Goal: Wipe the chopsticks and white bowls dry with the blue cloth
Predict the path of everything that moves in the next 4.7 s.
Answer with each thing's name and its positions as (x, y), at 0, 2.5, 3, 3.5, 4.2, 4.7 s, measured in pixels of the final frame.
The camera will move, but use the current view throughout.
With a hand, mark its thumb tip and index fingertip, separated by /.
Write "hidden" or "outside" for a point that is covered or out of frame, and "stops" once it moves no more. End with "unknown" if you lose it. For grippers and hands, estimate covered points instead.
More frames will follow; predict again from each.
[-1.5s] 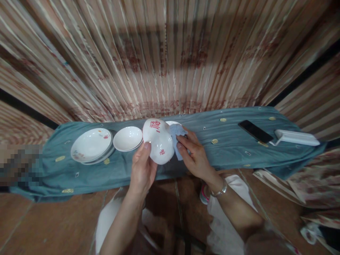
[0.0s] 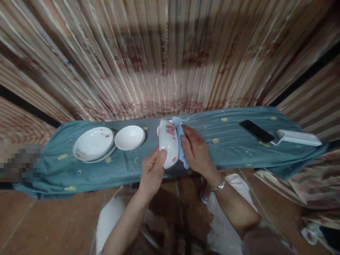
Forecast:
red-rimmed white bowl with red character: (168, 142) (188, 148) (181, 141) (172, 137) (172, 134) (171, 129)
blue cloth: (181, 140) (169, 142) (178, 156) (189, 173) (194, 156) (191, 152)
left hand: (166, 151)/(173, 145) (184, 167)/(196, 161) (187, 166)/(196, 150) (181, 158)/(187, 145) (183, 153)/(188, 143) (180, 141)/(182, 140)
right hand: (183, 139)/(177, 128) (180, 137)/(168, 144) unknown

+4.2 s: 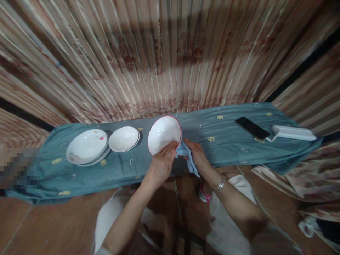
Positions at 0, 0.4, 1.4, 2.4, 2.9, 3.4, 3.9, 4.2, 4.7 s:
blue cloth: (187, 157) (184, 152) (189, 143) (182, 149) (160, 163) hidden hidden hidden hidden
white bowl with floral pattern: (124, 139) (124, 139) (124, 139) (124, 139) (124, 139) (124, 139) (123, 141) (124, 142) (127, 147)
left hand: (175, 154)/(180, 144) (174, 141)/(176, 140) (172, 140)/(174, 140) (167, 147)/(171, 134) (139, 149)/(132, 135) unknown
right hand: (183, 138)/(184, 153) (177, 139)/(178, 146) (188, 133)/(190, 140) (183, 138)/(183, 146) (157, 152)/(162, 161) (137, 153)/(132, 145) (129, 151)/(133, 152) (129, 150)/(132, 151) (133, 164)/(131, 159)

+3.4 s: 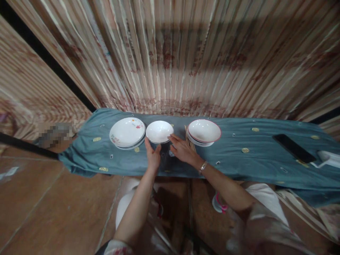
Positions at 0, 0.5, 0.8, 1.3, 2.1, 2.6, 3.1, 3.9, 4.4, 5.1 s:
blue cloth: hidden hidden hidden hidden (177, 156) (189, 160) (187, 148) (189, 164) (185, 152) (183, 165)
white bowl with floral pattern: (159, 131) (159, 132) (161, 133) (169, 138) (185, 151) (183, 159) (184, 162) (187, 159) (187, 161) (189, 158)
right hand: (172, 146)/(167, 138) (165, 143)/(165, 144) (167, 142)/(166, 143) (174, 156)/(170, 151) (173, 172)/(172, 155) (193, 172)/(188, 170) (186, 155)/(183, 145) (193, 175)/(185, 176) (190, 158)/(184, 152) (191, 174)/(182, 174)

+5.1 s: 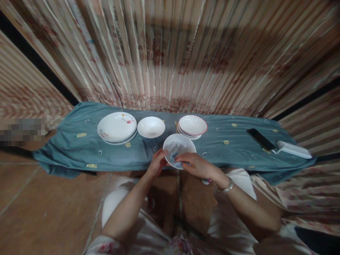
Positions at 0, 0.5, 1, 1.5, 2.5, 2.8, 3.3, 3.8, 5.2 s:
blue cloth: (175, 156) (190, 139) (173, 140) (174, 157) (177, 148) (181, 156) (183, 152) (195, 136) (186, 159)
white bowl with floral pattern: (180, 149) (180, 150) (186, 148) (182, 148) (187, 151) (188, 152) (181, 146) (186, 149) (189, 151)
left hand: (169, 151)/(170, 149) (171, 151)/(173, 147) (172, 149)/(175, 149) (170, 148)/(173, 149) (174, 147)/(177, 150) (176, 148)/(178, 151) (172, 146)/(172, 145) (177, 147)/(177, 149) (180, 150)/(181, 149)
right hand: (182, 164)/(174, 164) (192, 147)/(186, 142) (175, 149)/(168, 141) (182, 163)/(171, 162) (181, 154)/(172, 151) (189, 163)/(180, 165) (192, 162)/(181, 161) (198, 147)/(191, 140) (193, 165)/(186, 168)

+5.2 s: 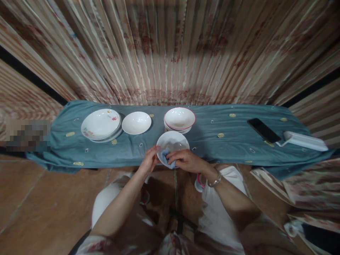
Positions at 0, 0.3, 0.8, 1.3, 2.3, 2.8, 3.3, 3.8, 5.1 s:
blue cloth: (168, 157) (174, 147) (169, 145) (168, 157) (167, 146) (169, 157) (169, 163) (179, 168) (173, 141)
white bowl with floral pattern: (173, 147) (171, 148) (174, 152) (175, 151) (160, 145) (160, 153) (164, 152) (165, 169) (170, 165)
left hand: (161, 147)/(165, 145) (162, 148)/(163, 143) (163, 147)/(167, 147) (162, 147)/(165, 149) (147, 144)/(150, 144) (145, 143)/(154, 145) (146, 144)/(157, 146) (166, 170)/(166, 156) (174, 165)/(170, 158)
right hand: (175, 162)/(167, 167) (178, 156)/(175, 159) (176, 152)/(166, 148) (175, 162)/(165, 165) (176, 158)/(165, 155) (174, 165)/(167, 167) (175, 167)/(168, 169) (173, 174)/(177, 173) (175, 156)/(166, 148)

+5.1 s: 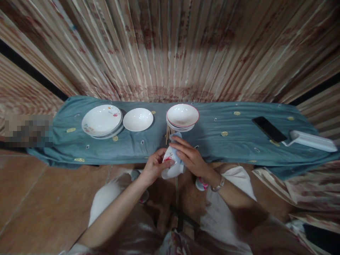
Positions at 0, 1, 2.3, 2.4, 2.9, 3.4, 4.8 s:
blue cloth: (176, 139) (171, 140) (189, 168) (190, 169) (190, 167) (173, 140) (189, 161)
white bowl with floral pattern: (172, 164) (172, 165) (176, 158) (176, 160) (174, 162) (172, 163) (175, 155)
left hand: (176, 163)/(172, 156) (179, 164)/(176, 160) (181, 169)/(179, 152) (178, 163)/(179, 152) (177, 162)/(176, 159) (177, 162)/(173, 164) (179, 164)/(174, 166)
right hand: (178, 154)/(169, 145) (176, 157)/(167, 146) (180, 145)/(175, 152) (181, 145)/(176, 151) (182, 144)/(174, 142) (177, 160)/(168, 146) (183, 141)/(177, 139)

